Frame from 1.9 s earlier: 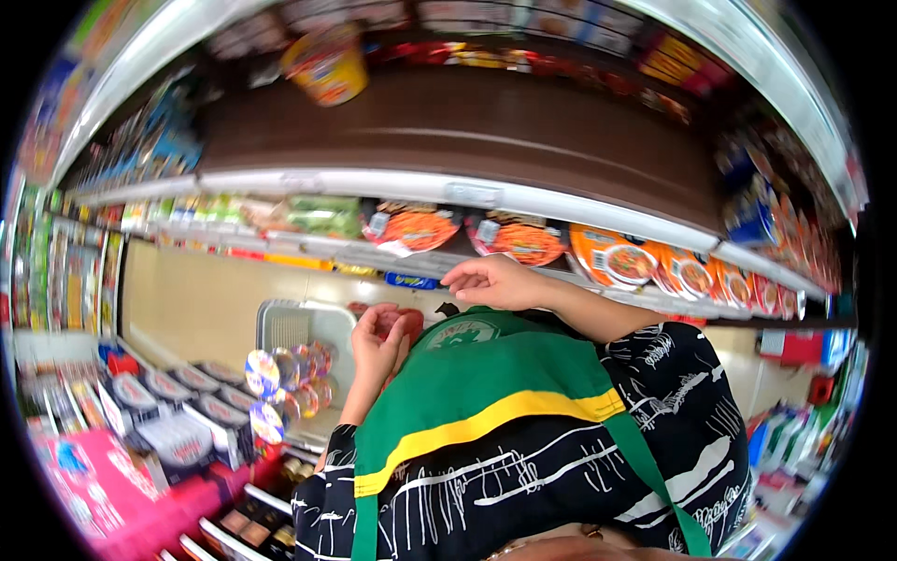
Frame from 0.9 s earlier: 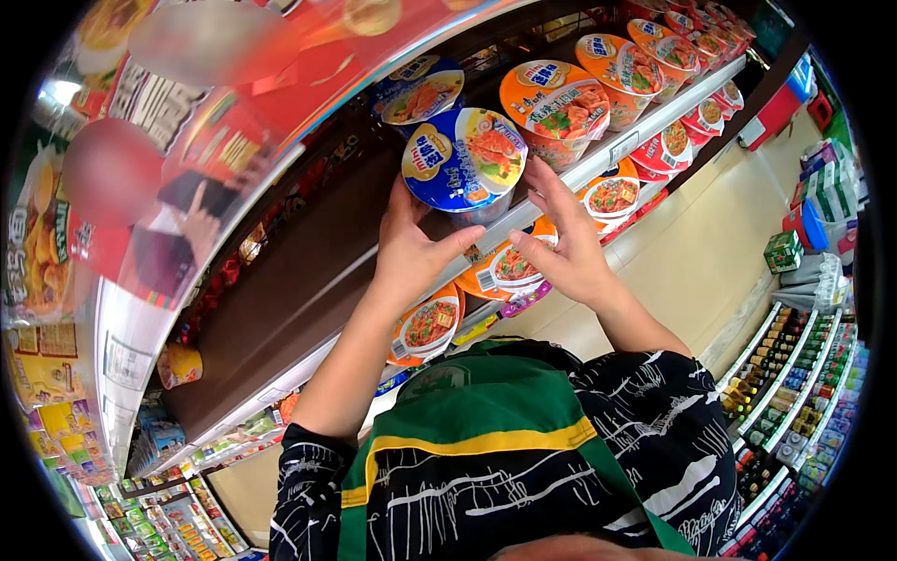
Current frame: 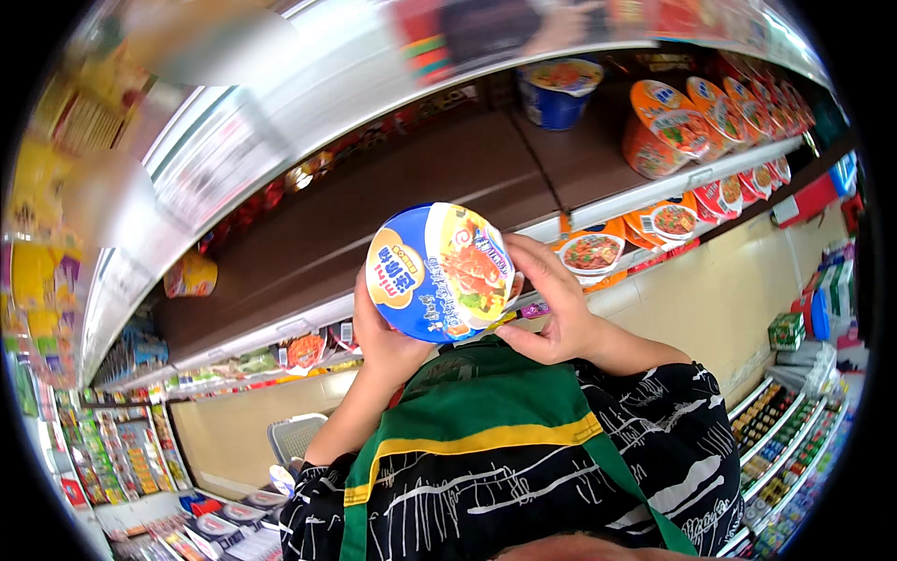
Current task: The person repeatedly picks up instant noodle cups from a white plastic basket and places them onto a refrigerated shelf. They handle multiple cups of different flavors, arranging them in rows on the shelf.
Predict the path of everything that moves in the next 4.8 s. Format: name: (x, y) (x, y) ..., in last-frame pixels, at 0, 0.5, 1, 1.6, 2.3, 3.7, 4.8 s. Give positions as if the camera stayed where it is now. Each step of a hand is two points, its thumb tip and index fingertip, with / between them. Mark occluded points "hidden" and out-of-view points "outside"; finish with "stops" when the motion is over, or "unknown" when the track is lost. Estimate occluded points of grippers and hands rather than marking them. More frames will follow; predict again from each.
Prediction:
blue mini noodle cup: (440, 272) (305, 408) (299, 481) (302, 486) (303, 486) (377, 294) (565, 129)
left hand: (457, 315)/(381, 254) (370, 399)/(309, 384) (342, 463)/(311, 473) (337, 467)/(315, 482) (337, 469)/(315, 481) (401, 320)/(363, 281) (529, 176)/(512, 122)
right hand: (500, 329)/(500, 245) (392, 396)/(352, 346) (341, 452)/(311, 431) (330, 462)/(303, 445) (336, 468)/(301, 455) (438, 316)/(434, 235) (568, 184)/(606, 134)

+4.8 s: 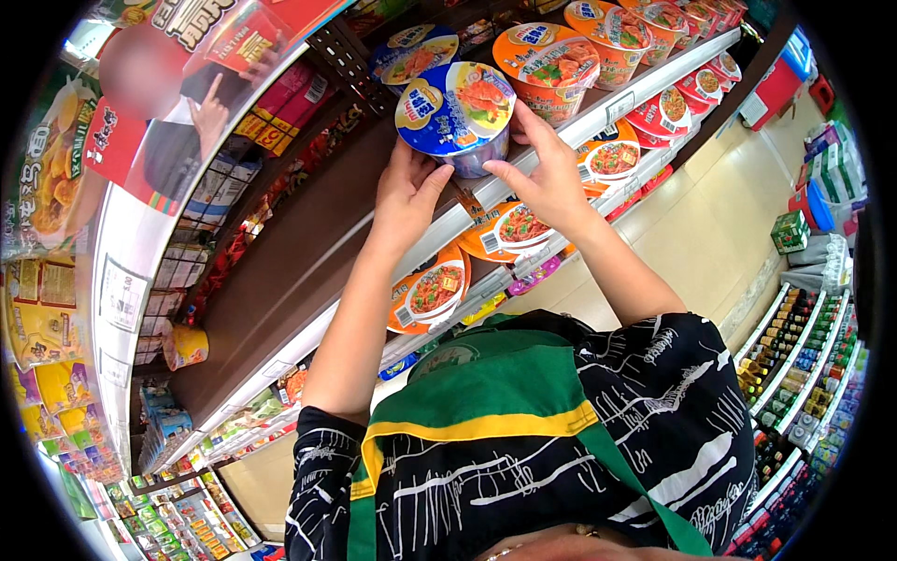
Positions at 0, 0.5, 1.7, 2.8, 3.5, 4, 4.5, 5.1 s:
blue mini noodle cup: (455, 116) (463, 118) (492, 135) stops
blue mini noodle cup: (337, 513) (337, 513) (337, 513) (355, 491) (295, 489) (249, 412) (352, 205) (391, 185)
left hand: (450, 170)/(420, 121) (462, 178)/(426, 124) (376, 398)/(368, 385) (385, 461)/(376, 479) (322, 476)/(315, 464) (326, 395)/(278, 361) (408, 235)/(350, 178) (429, 225)/(378, 171)
right hand: (490, 165)/(514, 101) (490, 172)/(523, 103) (392, 375)/(374, 365) (381, 460)/(347, 455) (322, 455)/(293, 436) (344, 374)/(304, 315) (431, 226)/(436, 150) (447, 218)/(458, 148)

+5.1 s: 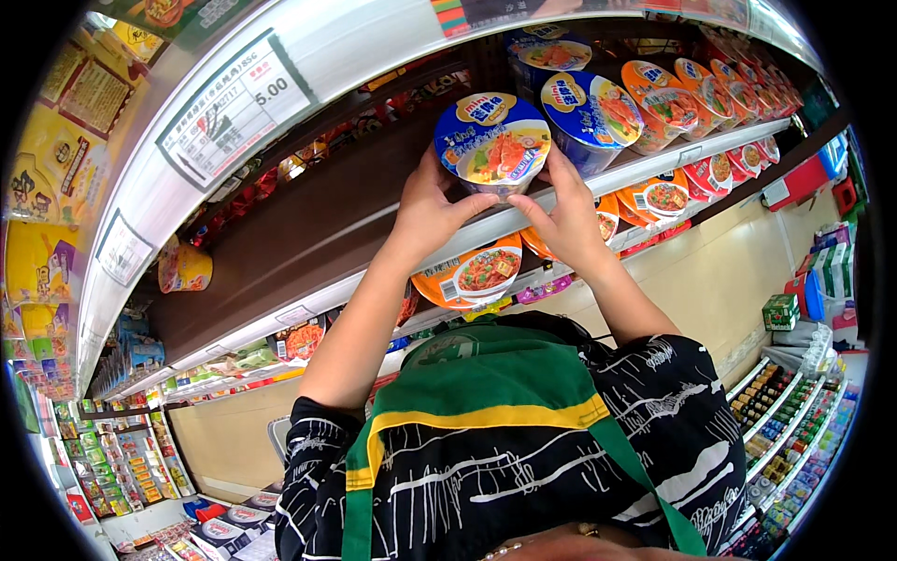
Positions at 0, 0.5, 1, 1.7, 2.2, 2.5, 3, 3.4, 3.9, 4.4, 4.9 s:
blue mini noodle cup: (492, 144) (502, 145) (514, 169) stops
blue mini noodle cup: (313, 474) (313, 474) (313, 474) (313, 474) (335, 457) (329, 466) (269, 473) (239, 428) (319, 272) (384, 186) (392, 185)
left hand: (496, 199)/(456, 135) (505, 206)/(469, 136) (420, 319)/(397, 293) (397, 464)/(399, 470) (382, 423)/(373, 440) (384, 430)/(358, 454) (307, 451)/(305, 436) (299, 414)/(273, 383) (403, 288)/(358, 228) (428, 226)/(388, 170) (431, 228)/(390, 170)
right hand: (514, 198)/(543, 137) (525, 200)/(558, 139) (487, 278)/(474, 260) (363, 439)/(345, 437) (356, 430)/(333, 419) (356, 430)/(343, 420) (319, 436)/(285, 405) (320, 411)/(290, 335) (418, 279)/(430, 192) (438, 221)/(460, 150) (440, 226)/(466, 154)

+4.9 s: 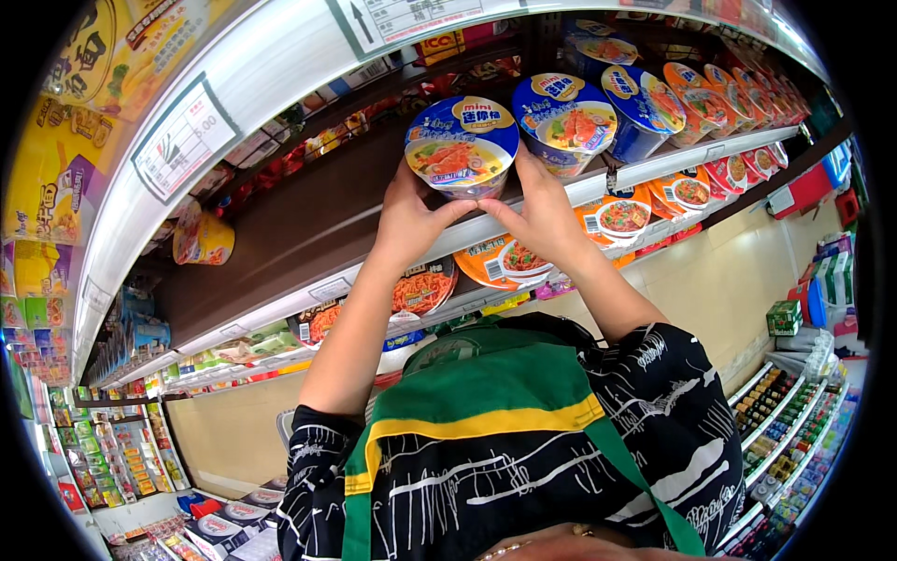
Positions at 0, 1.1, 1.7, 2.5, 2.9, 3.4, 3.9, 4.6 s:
blue mini noodle cup: (461, 147) (472, 149) (476, 167) stops
blue mini noodle cup: (334, 515) (334, 515) (334, 515) (347, 510) (332, 517) (279, 495) (271, 398) (369, 183)
left hand: (474, 206)/(434, 147) (484, 204)/(445, 144) (430, 300)/(384, 268) (392, 467)/(379, 489) (385, 476)/(369, 486) (326, 468)/(316, 457) (338, 386)/(299, 353) (400, 228)/(363, 178)
right hand: (484, 204)/(513, 136) (493, 202)/(524, 135) (531, 247)/(521, 220) (386, 453)/(352, 452) (377, 470)/(351, 468) (314, 439)/(304, 429) (343, 382)/(314, 305) (409, 224)/(434, 152)

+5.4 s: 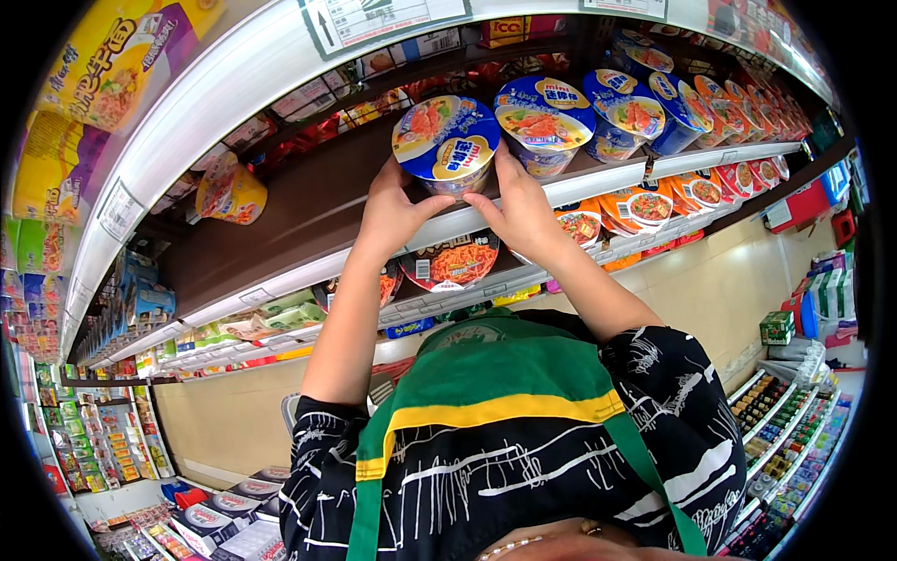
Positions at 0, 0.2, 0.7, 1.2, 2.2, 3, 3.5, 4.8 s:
blue mini noodle cup: (446, 143) (449, 144) (470, 164) stops
purple mini noodle cup: (351, 446) (351, 446) (351, 446) (351, 446) (350, 420) (313, 252) (354, 176) (382, 186)
left hand: (451, 201)/(419, 151) (451, 204)/(411, 143) (413, 341)/(398, 324) (417, 407)/(410, 413) (401, 410)/(358, 431) (384, 277)/(315, 230) (400, 215)/(353, 164) (391, 341)/(361, 322)
right hand: (471, 196)/(498, 134) (477, 202)/(504, 137) (469, 303)/(453, 280) (408, 387)/(392, 384) (373, 408)/(357, 388) (414, 305)/(393, 208) (413, 244)/(427, 156) (438, 316)/(412, 290)

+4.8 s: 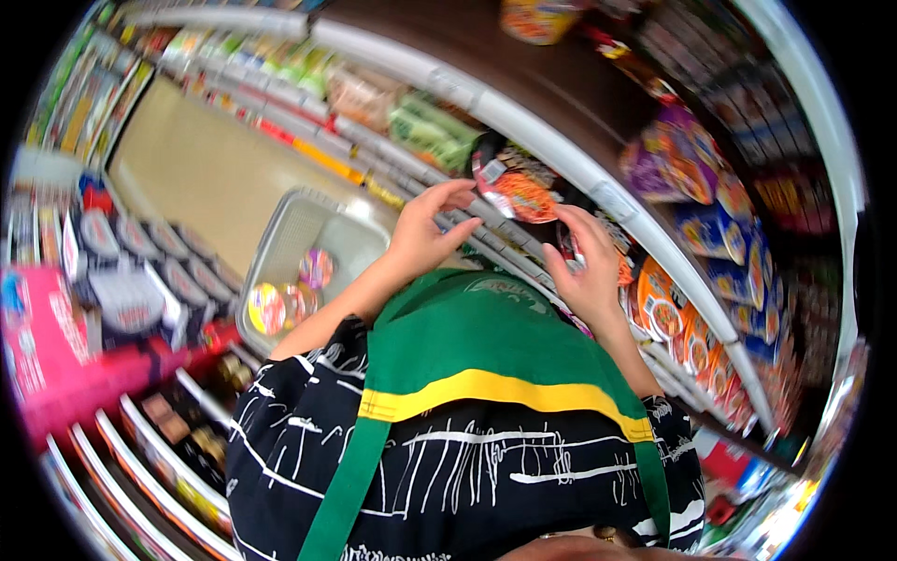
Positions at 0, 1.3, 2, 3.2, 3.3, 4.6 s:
purple mini noodle cup: (315, 268) (348, 271) (361, 156) (577, 74) (576, 76) (680, 103)
left hand: (474, 224)/(468, 184) (389, 296)/(349, 287) (396, 227)/(335, 154) (545, 113)/(550, 54) (546, 112)/(551, 55) (346, 323)/(330, 330)
right hand: (546, 250)/(557, 212) (374, 272)/(366, 249) (419, 235)/(439, 136) (538, 155)/(613, 116) (538, 155)/(613, 117) (362, 282)/(337, 261)

